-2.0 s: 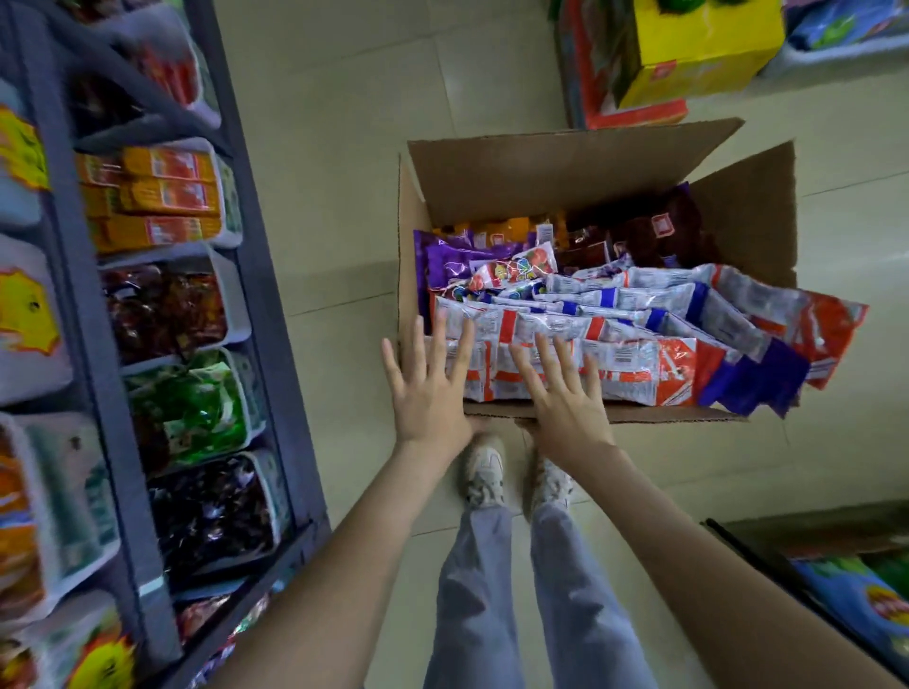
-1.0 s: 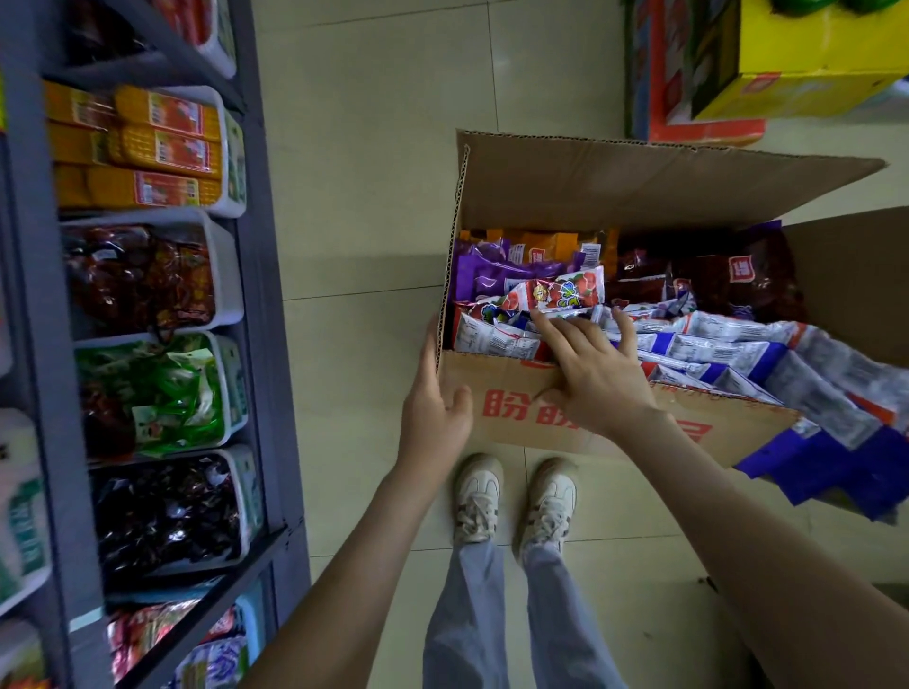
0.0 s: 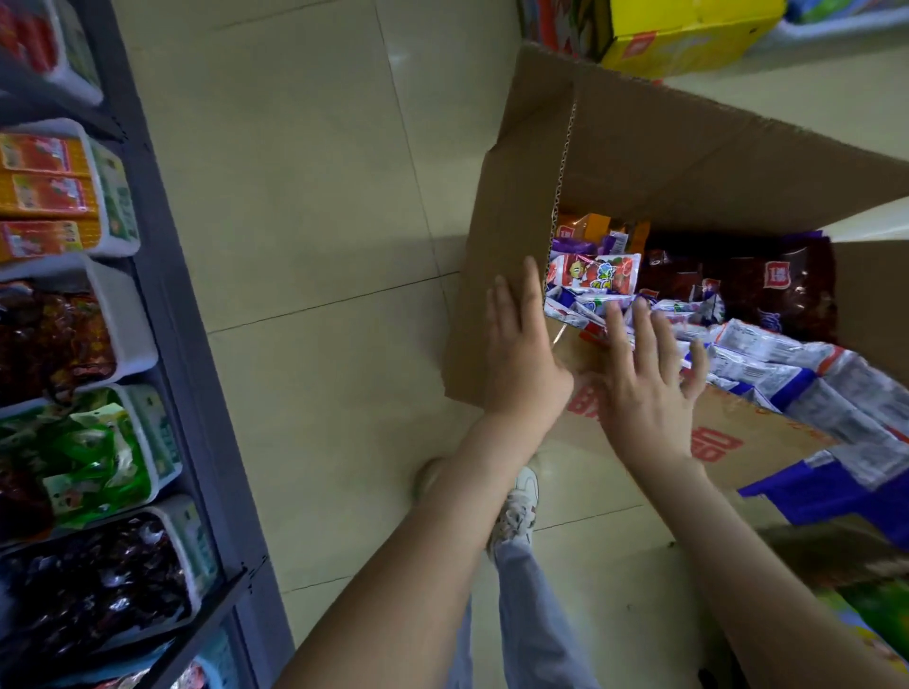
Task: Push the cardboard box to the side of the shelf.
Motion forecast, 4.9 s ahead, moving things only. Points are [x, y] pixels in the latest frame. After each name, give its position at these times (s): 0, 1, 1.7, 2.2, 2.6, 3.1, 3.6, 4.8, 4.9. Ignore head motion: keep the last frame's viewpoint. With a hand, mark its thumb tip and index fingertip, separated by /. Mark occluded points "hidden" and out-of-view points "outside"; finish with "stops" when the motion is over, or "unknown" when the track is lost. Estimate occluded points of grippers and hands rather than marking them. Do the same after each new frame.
open cardboard box: [675, 284] [893, 267] outside [835, 270] [859, 261] [843, 312] [817, 315] [788, 313] [795, 310]
orange strip of candy packets: [810, 358] outside outside outside outside outside outside [885, 326] [889, 325]
left hand: [560, 347]/[523, 257] [718, 244]/[754, 137] [680, 201]/[683, 155] [626, 183]/[665, 164] [604, 266]/[644, 229] [602, 350]/[714, 358] [608, 330]/[747, 307] [567, 365]/[675, 358] [574, 368]/[685, 355]
right hand: [602, 383]/[619, 305] [676, 313]/[748, 261] [689, 207]/[748, 253] [607, 233]/[695, 249] [621, 296]/[682, 292] [604, 398]/[730, 414] [625, 351]/[750, 371] [585, 358]/[708, 380] [594, 358]/[714, 379]

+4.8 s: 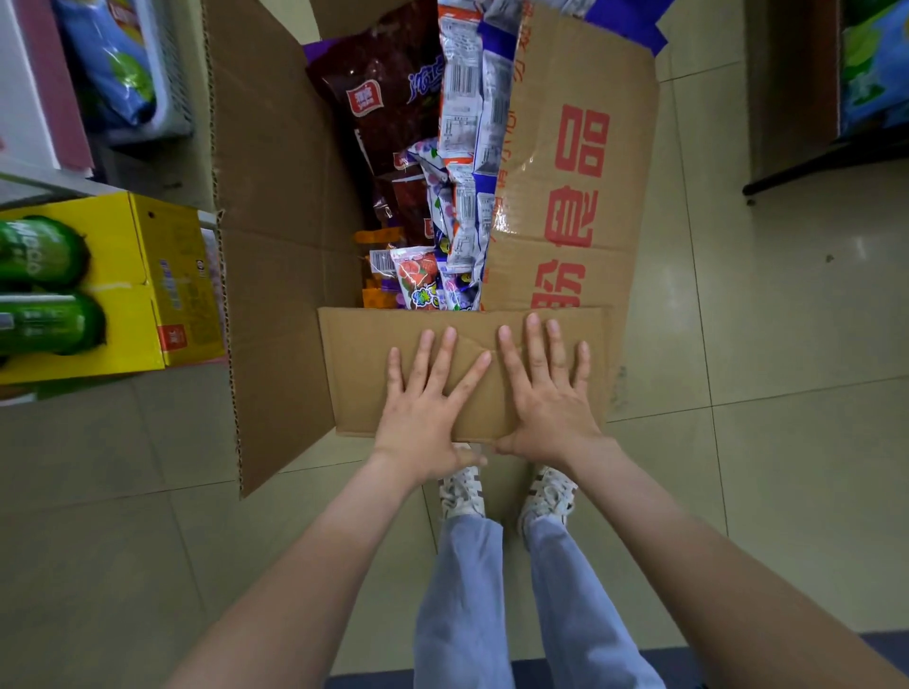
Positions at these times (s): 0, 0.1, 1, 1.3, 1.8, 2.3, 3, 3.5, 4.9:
open cardboard box: [433, 220] [431, 212] outside outside outside outside outside outside outside
orange strip of candy packets: [460, 64] [459, 56] outside outside outside outside outside outside hidden
left hand: [488, 451]/[484, 346] [493, 438]/[481, 337] [483, 127]/outside outside outside outside outside outside outside
right hand: [478, 447]/[510, 320] [477, 441]/[509, 310] [493, 104]/outside outside outside outside outside outside outside

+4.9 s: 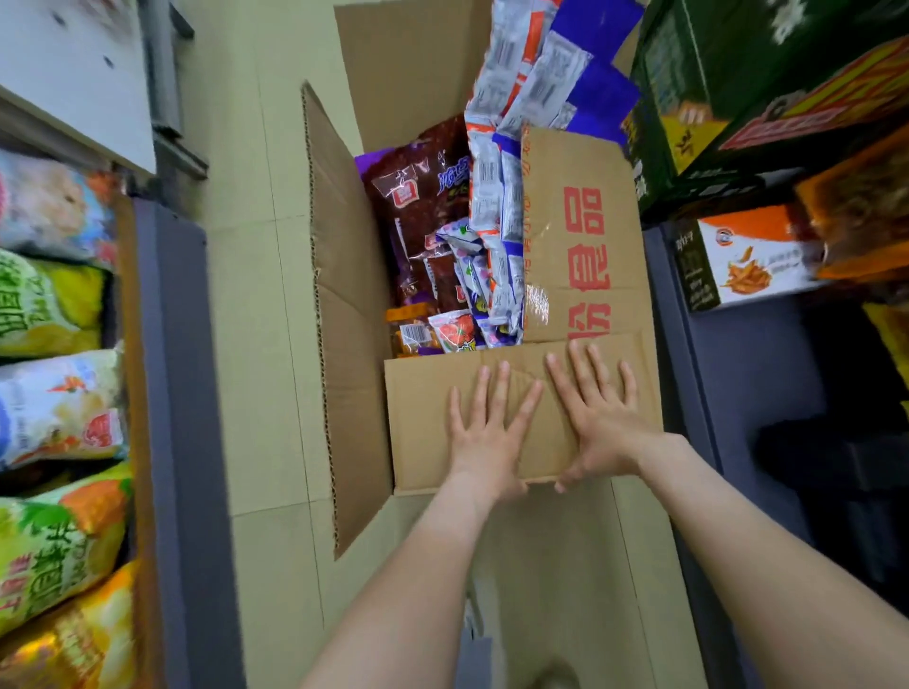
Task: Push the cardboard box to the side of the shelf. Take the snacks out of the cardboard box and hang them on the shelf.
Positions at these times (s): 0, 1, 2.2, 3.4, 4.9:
open cardboard box: [486, 270] [485, 252] [486, 276] [503, 240] [503, 240]
red strip of candy packets: hidden hidden [560, 301] [546, 273] hidden
orange strip of candy packets: [484, 135] [478, 112] stops
left hand: [530, 485]/[533, 378] [526, 396]/[489, 329] [537, 431]/[510, 412] [518, 444]/[520, 438] unknown
right hand: [551, 491]/[557, 347] [543, 368]/[558, 319] [643, 510]/[674, 408] [565, 402]/[594, 345] unknown

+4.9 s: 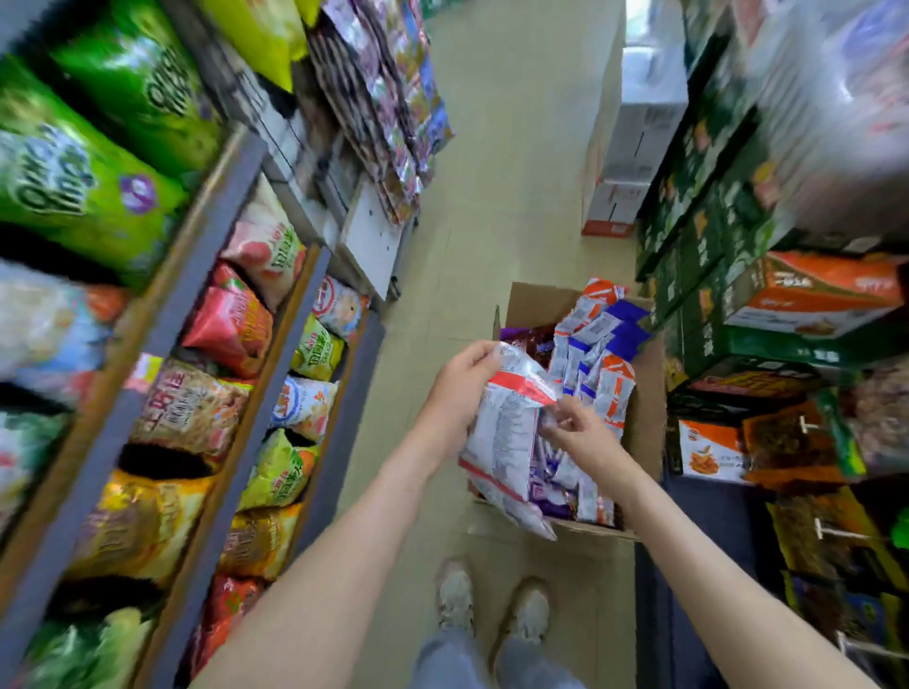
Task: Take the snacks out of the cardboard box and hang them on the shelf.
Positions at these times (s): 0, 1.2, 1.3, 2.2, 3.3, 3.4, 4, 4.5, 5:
red strip of candy packets: [507, 433] [173, 439] [153, 444] [271, 166] [388, 45] [392, 39] [403, 32] [425, 23] [373, 63]
left hand: [501, 357]/[514, 362] [45, 313]/[76, 285] [49, 300]/[73, 282] [205, 103]/[219, 122] [369, 9]/[368, 16] [370, 14]/[369, 16] [389, 1]/[396, 13] [373, 23]/[378, 18] [343, 56]/[353, 60]
right hand: [539, 424]/[534, 404] [254, 298]/[243, 268] [297, 269]/[292, 261] [239, 99]/[237, 100] [390, 19]/[391, 7] [391, 24]/[393, 10] [392, 22]/[387, 20] [380, 6]/[374, 33] [351, 58]/[342, 62]

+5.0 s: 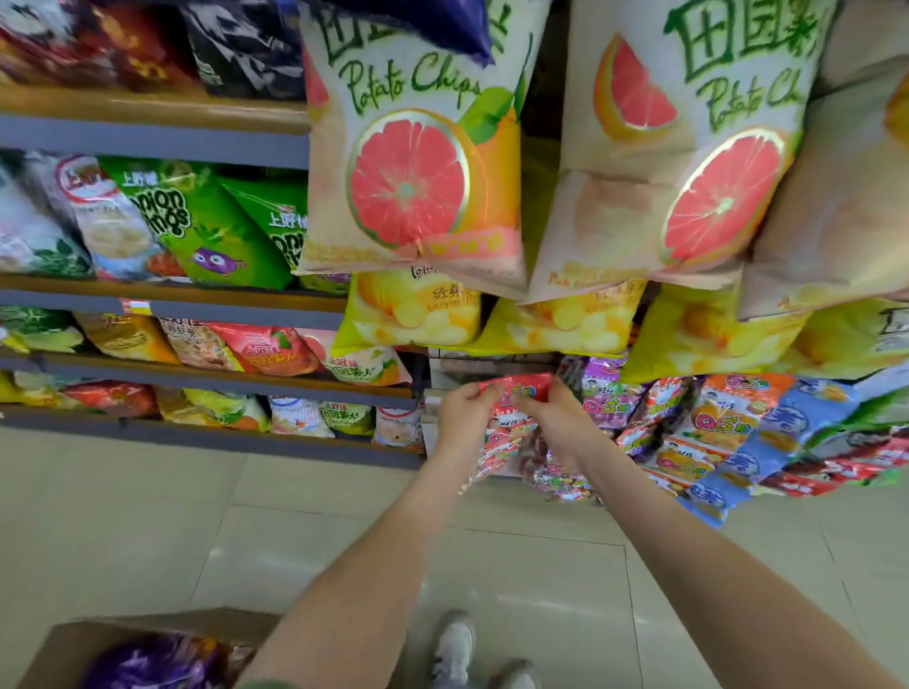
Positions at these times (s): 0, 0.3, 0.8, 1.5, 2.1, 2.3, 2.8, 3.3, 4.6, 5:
red strip of candy packets: [501, 430] [523, 418] [524, 428] [516, 417] [540, 392] [535, 388] [525, 391] [525, 399] stops
left hand: [501, 388]/[500, 401] [512, 365]/[509, 369] [526, 348]/[525, 348] [505, 351]/[504, 361] [516, 413]/[507, 353] [513, 413]/[524, 364] [507, 408]/[517, 349] [430, 475]/[410, 421] outside outside
right hand: [511, 397]/[516, 385] [534, 382]/[526, 376] [542, 361]/[537, 357] [532, 350]/[532, 354] [519, 408]/[567, 360] [528, 404]/[562, 364] [528, 402]/[536, 353] [458, 496]/[447, 437] [299, 688]/[256, 688] outside

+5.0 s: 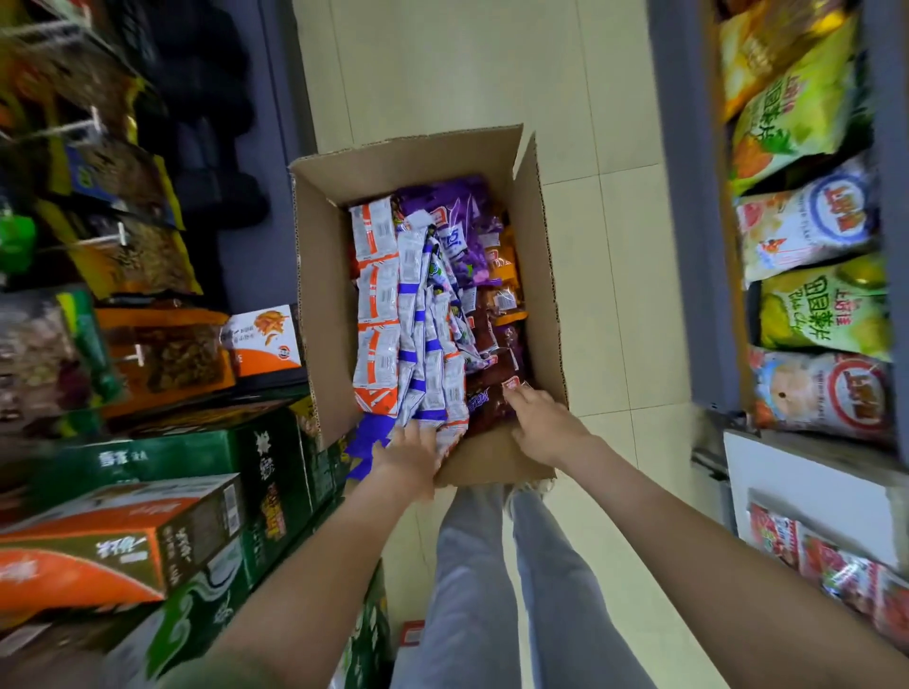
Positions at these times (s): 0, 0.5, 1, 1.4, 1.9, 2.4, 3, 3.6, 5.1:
orange strip of candy packets: [449, 405] [478, 360] outside hidden outside outside outside outside outside
left hand: [417, 481]/[420, 427] [480, 386]/[485, 349] unknown
right hand: [517, 423]/[507, 381] [471, 413]/[474, 390] outside unknown

